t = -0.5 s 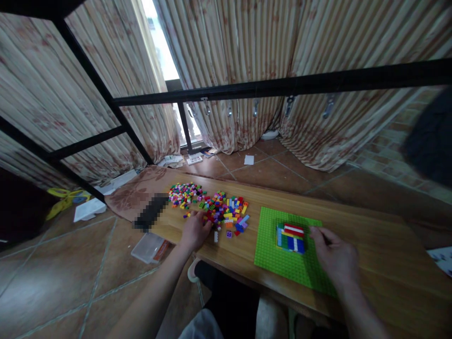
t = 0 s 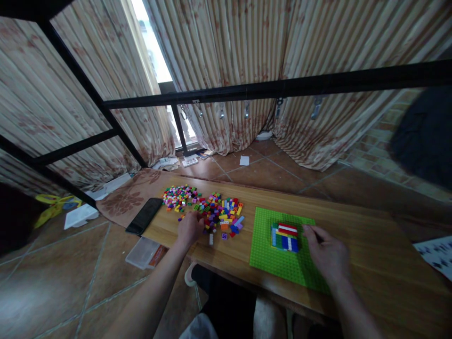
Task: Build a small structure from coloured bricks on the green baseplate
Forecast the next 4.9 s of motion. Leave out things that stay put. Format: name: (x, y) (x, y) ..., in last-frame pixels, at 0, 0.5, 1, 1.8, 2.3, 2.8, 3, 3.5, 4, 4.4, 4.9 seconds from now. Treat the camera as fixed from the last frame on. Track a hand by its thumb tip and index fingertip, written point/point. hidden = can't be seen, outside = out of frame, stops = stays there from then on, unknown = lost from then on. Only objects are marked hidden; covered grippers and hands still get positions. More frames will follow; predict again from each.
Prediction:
long light blue brick: (239, 221) (239, 221) (249, 223) (272, 226) (280, 230) (235, 257) (225, 257) (232, 251) (277, 240) (290, 234) (287, 234)
small pink brick: (240, 226) (240, 226) (252, 227) (280, 230) (267, 244) (256, 257) (243, 256) (232, 239) stops
left hand: (202, 219)/(203, 219) (227, 219)/(228, 215) (239, 217)/(242, 217) (271, 221)/(272, 217) (291, 234)/(288, 233) (239, 245)/(236, 253) (230, 246)/(227, 254) (235, 245)/(233, 245) (274, 243)/(277, 240) (273, 226)/(275, 220) (276, 227)/(276, 222)
right hand: (305, 227)/(303, 229) (304, 226)/(301, 227) (308, 225)/(303, 228) (291, 232)/(283, 227) (288, 240)/(284, 237) (254, 259)/(249, 260) (244, 257)/(239, 261) (244, 253)/(237, 244) (284, 245)/(280, 242) (299, 234)/(294, 233) (296, 236)/(289, 235)

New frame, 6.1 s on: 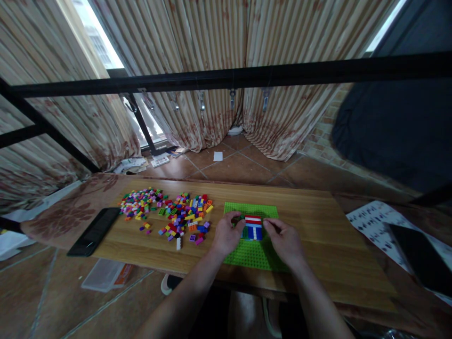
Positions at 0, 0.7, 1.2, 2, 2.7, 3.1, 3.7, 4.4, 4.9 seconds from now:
right hand: (266, 221)/(262, 221) (265, 220)/(262, 221) (263, 222)/(261, 218) (261, 222)/(260, 219) (261, 221)/(260, 219) (264, 219)/(261, 222) (264, 218)/(261, 217) (254, 225)/(253, 212) (255, 225)/(252, 215)

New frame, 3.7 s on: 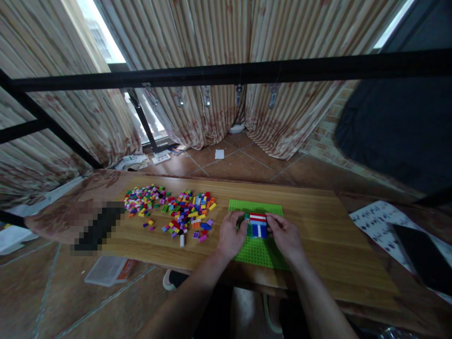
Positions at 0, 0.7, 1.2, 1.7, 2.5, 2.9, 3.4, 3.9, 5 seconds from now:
right hand: (267, 216)/(264, 215) (257, 223)/(256, 210) stops

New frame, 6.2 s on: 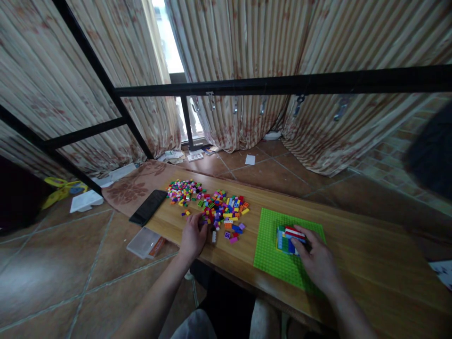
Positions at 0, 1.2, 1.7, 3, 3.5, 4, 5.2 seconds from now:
long red brick: hidden hidden (216, 210) (246, 250) (236, 263) (220, 243) (295, 241)
small yellow brick: hidden hidden hidden (261, 254) (257, 255) (243, 239) (244, 242)
left hand: (205, 224)/(205, 215) (211, 219)/(210, 208) (220, 217)/(215, 206) (258, 254)/(257, 251) (241, 252)/(242, 265) (226, 233)/(221, 244) (279, 234)/(281, 230)
right hand: (295, 238)/(294, 227) (295, 238)/(293, 226) (294, 237)/(292, 226) (256, 257)/(251, 252) (255, 255)/(251, 249) (247, 247)/(243, 241) (306, 247)/(300, 242)

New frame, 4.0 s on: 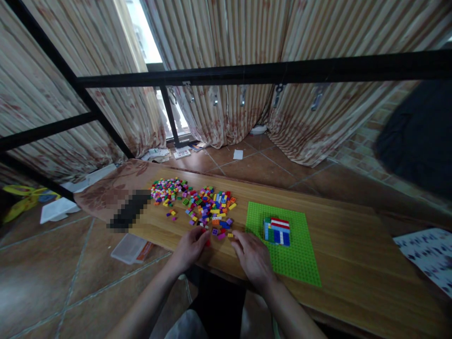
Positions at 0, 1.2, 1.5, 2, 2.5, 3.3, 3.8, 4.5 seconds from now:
long red brick: (208, 241) (282, 232) (279, 229) stops
left hand: (212, 231)/(209, 243) (265, 227)/(267, 222) (266, 225)/(267, 221) (267, 224)/(269, 222) (267, 222)/(268, 222) (270, 224)/(268, 222) (268, 224)/(267, 222) (195, 226)/(196, 223)
right hand: (234, 243)/(230, 237) (290, 236)/(285, 233) (289, 232)/(286, 229) (288, 232)/(284, 228) (289, 230)/(285, 228) (287, 228)/(287, 225) (287, 228)/(288, 226) (292, 227)/(289, 228)

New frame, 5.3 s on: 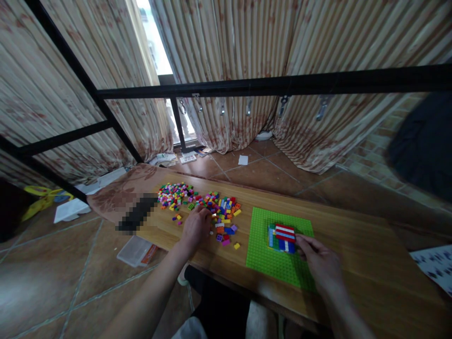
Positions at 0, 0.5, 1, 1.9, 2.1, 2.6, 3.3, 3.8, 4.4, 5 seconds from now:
long light blue brick: hidden hidden hidden hidden (254, 236) (281, 251) (283, 243) stops
left hand: (210, 217)/(213, 217) (211, 212)/(218, 206) (213, 208)/(220, 206) (229, 218)/(227, 207) (258, 245)/(255, 236) (284, 256)/(280, 253) (273, 237)/(279, 238) (271, 248)/(276, 242) (274, 239)/(278, 241) (274, 236)/(276, 237)
right hand: (297, 237)/(294, 236) (297, 237)/(294, 236) (297, 236)/(295, 236) (306, 234)/(302, 231) (291, 250)/(290, 235) (288, 257)/(282, 249) (294, 245)/(291, 240) (290, 247)/(286, 241) (296, 242)/(291, 242) (293, 240)/(293, 239)

